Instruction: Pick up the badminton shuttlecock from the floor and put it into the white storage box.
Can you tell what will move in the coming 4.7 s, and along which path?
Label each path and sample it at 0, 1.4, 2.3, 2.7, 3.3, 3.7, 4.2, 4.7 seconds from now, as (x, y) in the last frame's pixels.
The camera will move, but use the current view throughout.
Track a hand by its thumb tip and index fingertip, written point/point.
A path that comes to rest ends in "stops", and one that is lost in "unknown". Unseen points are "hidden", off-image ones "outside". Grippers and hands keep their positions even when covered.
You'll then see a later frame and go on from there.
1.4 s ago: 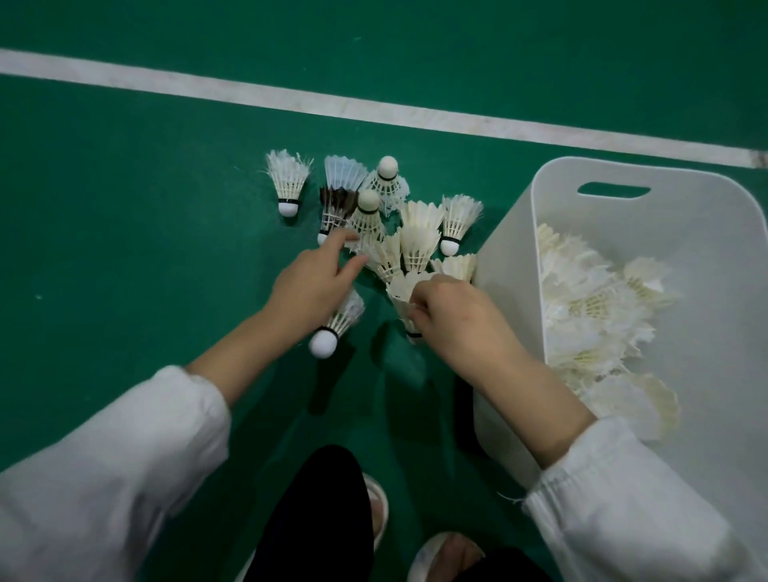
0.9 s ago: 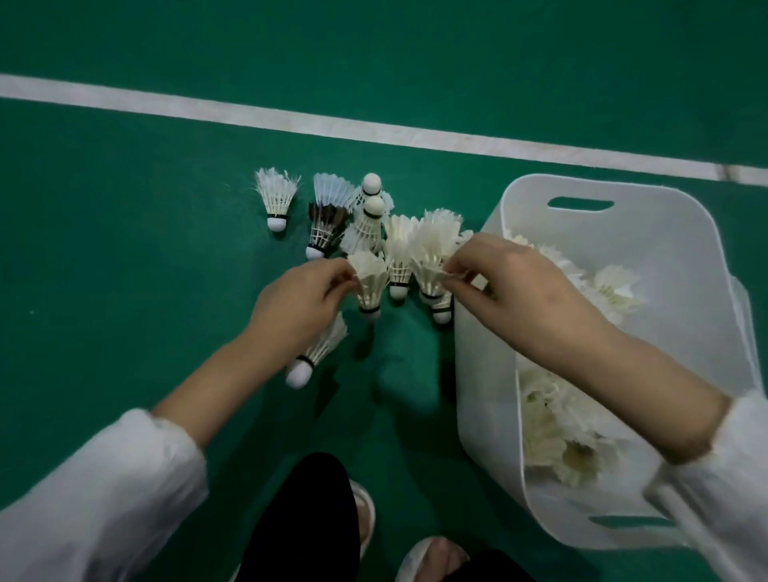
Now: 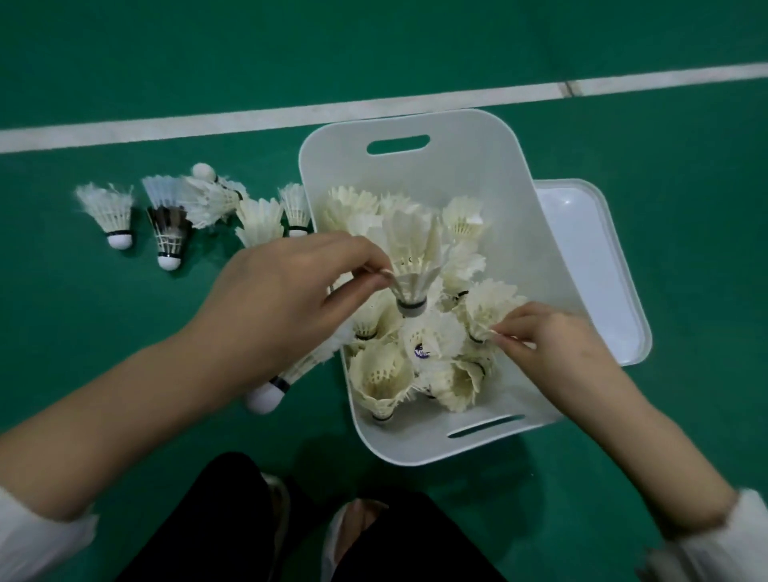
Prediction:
white feather shuttlecock: (295, 372) (394, 252) (480, 257) hidden hidden hidden hidden hidden
cream feather shuttlecock: (490, 308) (440, 288) stops
cream feather shuttlecock: (412, 258) (485, 267) hidden hidden hidden hidden hidden hidden
cream feather shuttlecock: (259, 216) (259, 216) (259, 216) (259, 216) (251, 217) (253, 273) (241, 261) (218, 215)
cream feather shuttlecock: (260, 238) (260, 238) (260, 238) (260, 238) (246, 252) (237, 302) (184, 294) (184, 294)
white feather shuttlecock: (212, 202) (212, 202) (212, 202) (212, 202) (210, 199) (234, 218) (234, 211) (119, 279)
left hand: (391, 273)/(392, 269) (382, 273)/(380, 272) (250, 290)/(252, 291) (225, 277)/(226, 278) (205, 231)/(196, 209) (224, 225)/(215, 212) (210, 204)/(219, 211) (71, 272)/(74, 276)
right hand: (493, 332)/(490, 329) (500, 256)/(493, 220) (497, 268)/(500, 268) (303, 273)/(309, 268) (251, 226)/(251, 202) (240, 254)/(251, 255) (219, 262)/(233, 273) (208, 217)/(207, 228)

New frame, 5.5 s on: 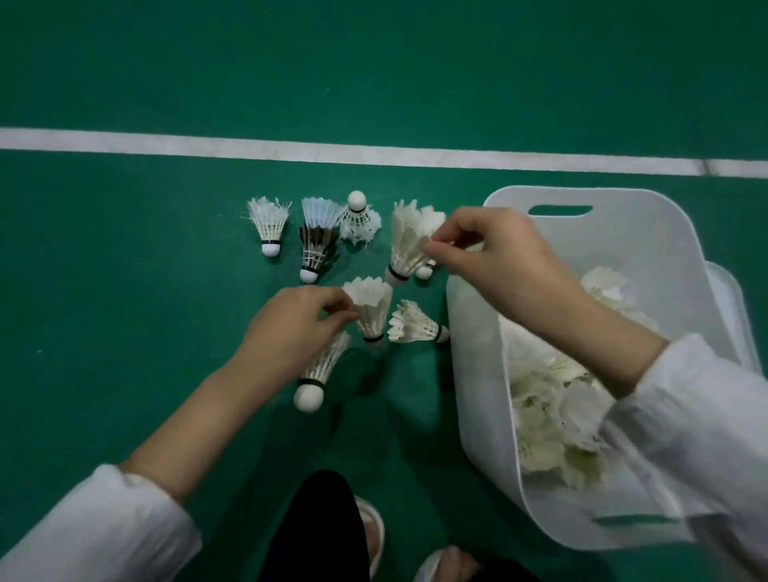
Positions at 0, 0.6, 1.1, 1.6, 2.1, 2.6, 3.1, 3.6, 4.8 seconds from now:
cream feather shuttlecock: (410, 239) (689, 377) (647, 391) hidden hidden hidden hidden hidden hidden
cream feather shuttlecock: (371, 307) (623, 317) (636, 373) (721, 383) (626, 378) stops
white feather shuttlecock: (319, 372) (483, 401) (505, 449) (603, 416) (594, 345) (600, 368) (627, 434) (573, 494) hidden
worn cream feather shuttlecock: (415, 324) (415, 324) (415, 324) (415, 324) (415, 324) (415, 324) (415, 324) (415, 324) (350, 301)
cream feather shuttlecock: (590, 462) (590, 462) (590, 462) (590, 462) (594, 467) (626, 482) (626, 482) hidden hidden
left hand: (357, 312)/(352, 311) (597, 327)/(583, 310) (615, 387)/(601, 377) (693, 375)/(660, 331) (614, 380)/(581, 367) (614, 400)/(583, 379) (555, 323)/(549, 314) (409, 350)/(387, 341) (348, 310)/(346, 305)
right hand: (419, 237)/(430, 252) (712, 389)/(723, 411) (648, 415)/(651, 384) (732, 426)/(738, 428) (631, 467)/(611, 474) (662, 463)/(619, 433) (673, 478)/(670, 474) (668, 533)/(670, 544) (354, 308)/(344, 291)

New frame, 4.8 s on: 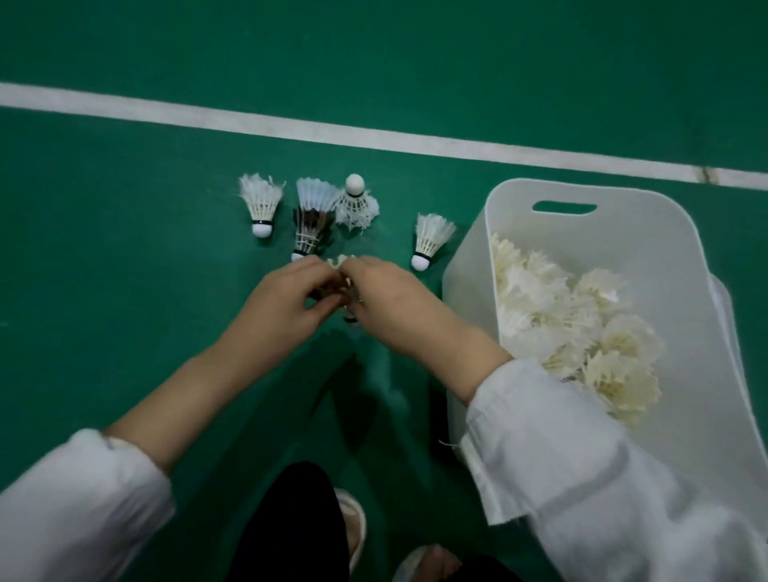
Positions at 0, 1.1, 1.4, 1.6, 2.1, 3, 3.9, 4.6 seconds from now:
worn cream feather shuttlecock: (346, 288) (358, 285) (361, 286) (362, 285) (367, 263) (618, 296) (629, 330) hidden
black feather shuttlecock: (311, 233) (311, 301) (278, 310) (299, 300) (272, 319) (422, 369) (480, 373) (517, 251)
pale blue plastic shuttlecock: (317, 196) (317, 196) (317, 196) (317, 196) (327, 254) (566, 281) (608, 287) (554, 259)
left hand: (344, 298)/(342, 292) (319, 263)/(308, 271) (311, 245)/(304, 255) (344, 240)/(359, 200) (333, 260)/(323, 261) (558, 299)/(524, 295) (623, 310)/(602, 284) (545, 286)/(527, 273)
right hand: (351, 296)/(341, 277) (355, 271)/(372, 291) (360, 274)/(375, 291) (362, 273)/(375, 288) (367, 262)/(373, 273) (645, 304)/(632, 305) (630, 290)/(619, 293) (564, 266)/(552, 279)

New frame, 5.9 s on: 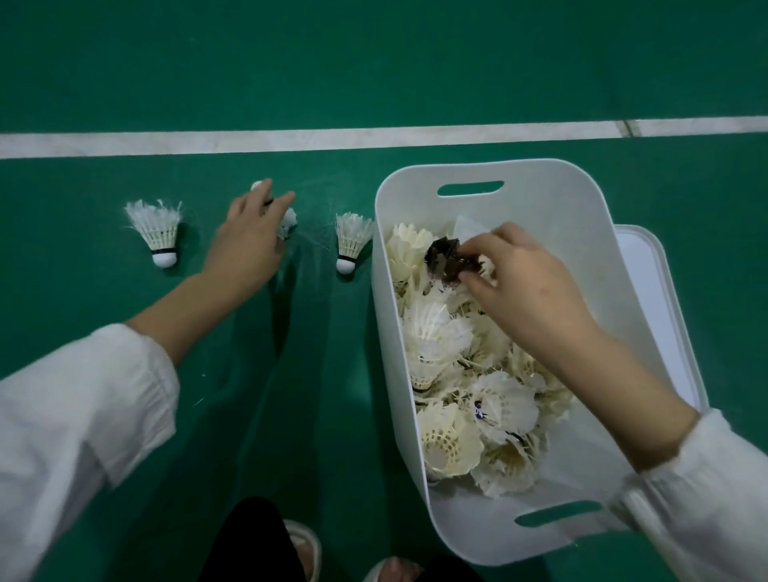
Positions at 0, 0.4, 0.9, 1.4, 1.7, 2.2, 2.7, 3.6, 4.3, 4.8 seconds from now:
tattered white shuttlecock: (278, 216) (266, 236) (248, 266) (259, 280) (273, 297) (295, 304) (290, 305) (490, 330) (500, 346) (500, 346)
frayed white shuttlecock: (157, 232) (157, 232) (157, 232) (157, 232) (153, 238) (297, 262) (241, 291) (334, 344) (383, 381) (411, 247)
frayed white shuttlecock: (350, 241) (350, 241) (350, 241) (350, 241) (350, 241) (350, 241) (287, 236) (422, 250) (475, 288) (533, 265)
left hand: (272, 242)/(285, 190) (254, 231)/(253, 215) (222, 280)/(228, 282) (134, 191)/(104, 162) (155, 232)/(135, 220) (336, 203)/(330, 170) (281, 232)/(278, 233) (404, 253)/(398, 256) (466, 296)/(455, 296) (436, 287)/(416, 257)
right hand: (461, 264)/(458, 240) (336, 270)/(318, 258) (242, 282)/(273, 245) (260, 280)/(276, 295) (283, 293)/(298, 308) (300, 301)/(308, 307) (305, 298)/(305, 310) (492, 338)/(490, 340) (482, 309)/(468, 260) (550, 269)/(545, 275)

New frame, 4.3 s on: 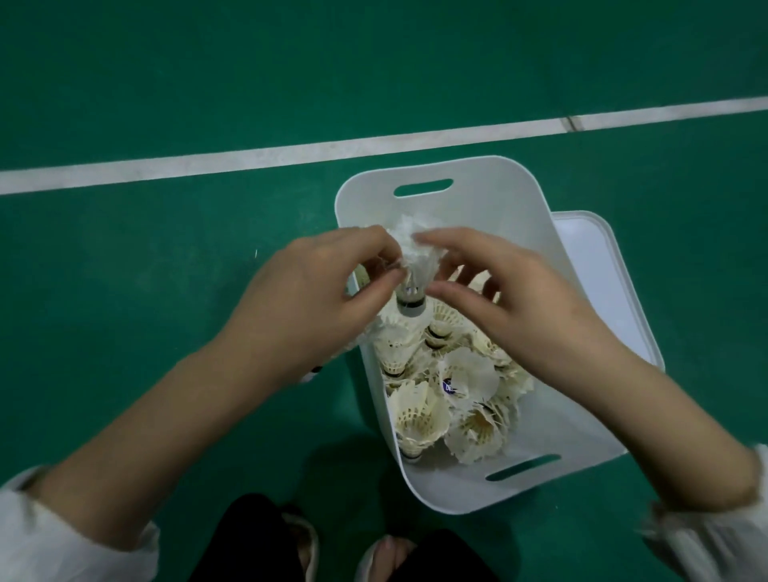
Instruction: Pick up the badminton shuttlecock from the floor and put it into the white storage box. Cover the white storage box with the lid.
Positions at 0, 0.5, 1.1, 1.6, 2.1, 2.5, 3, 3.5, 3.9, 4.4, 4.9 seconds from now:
frayed white shuttlecock: (342, 349) (354, 233) (415, 310) (418, 417) (451, 418) hidden hidden hidden hidden hidden hidden
frayed white shuttlecock: (414, 264) (480, 248) (481, 264) (481, 264) hidden hidden hidden hidden hidden hidden hidden
white storage box lid: (604, 282) (604, 282) (604, 282) (604, 282) (604, 282) (604, 282) (611, 310) outside (629, 183) (528, 363) (513, 353)
white storage box: (472, 334) (472, 334) (472, 334) (472, 334) (472, 334) (452, 338) (455, 341) (480, 476) stops
left hand: (406, 271)/(399, 273) (382, 267)/(362, 243) (423, 315)/(414, 306) (393, 328)/(393, 332) (565, 305)/(535, 302) (622, 311)/(576, 304) (609, 312)/(563, 316) (679, 220)/(639, 159) (446, 215)/(410, 230) (408, 390)/(383, 415) (392, 384)/(393, 418)
right hand: (424, 282)/(408, 242) (494, 249)/(492, 256) (421, 339)/(413, 317) (420, 431)/(424, 423) (589, 309)/(574, 300) (547, 366)/(554, 364) (540, 353)/(538, 346) outside outside (652, 374)/(635, 351) (617, 364)/(606, 347)

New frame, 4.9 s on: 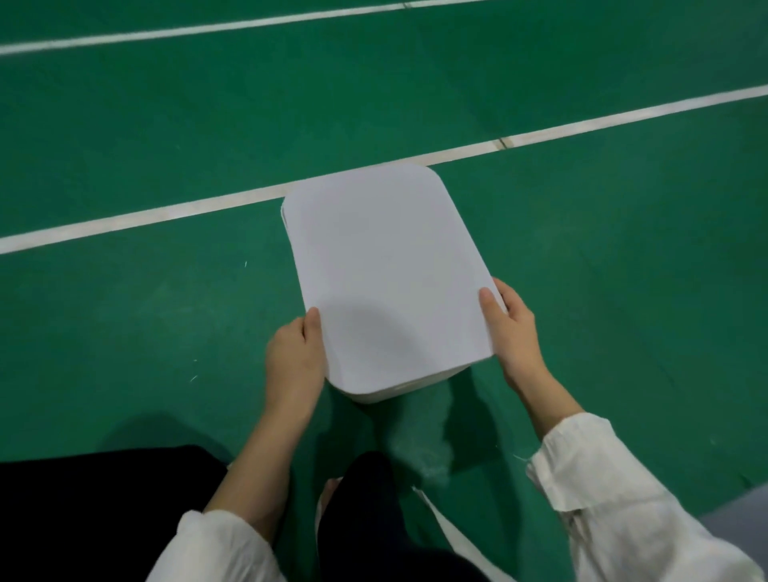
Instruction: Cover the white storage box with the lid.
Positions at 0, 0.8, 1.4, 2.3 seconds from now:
left hand: (310, 307)/(321, 339) (315, 316)/(318, 332) (292, 191)/(294, 189) (295, 188)/(298, 200)
right hand: (485, 291)/(477, 281) (484, 282)/(480, 274) (426, 170)/(430, 186) (425, 173)/(422, 188)

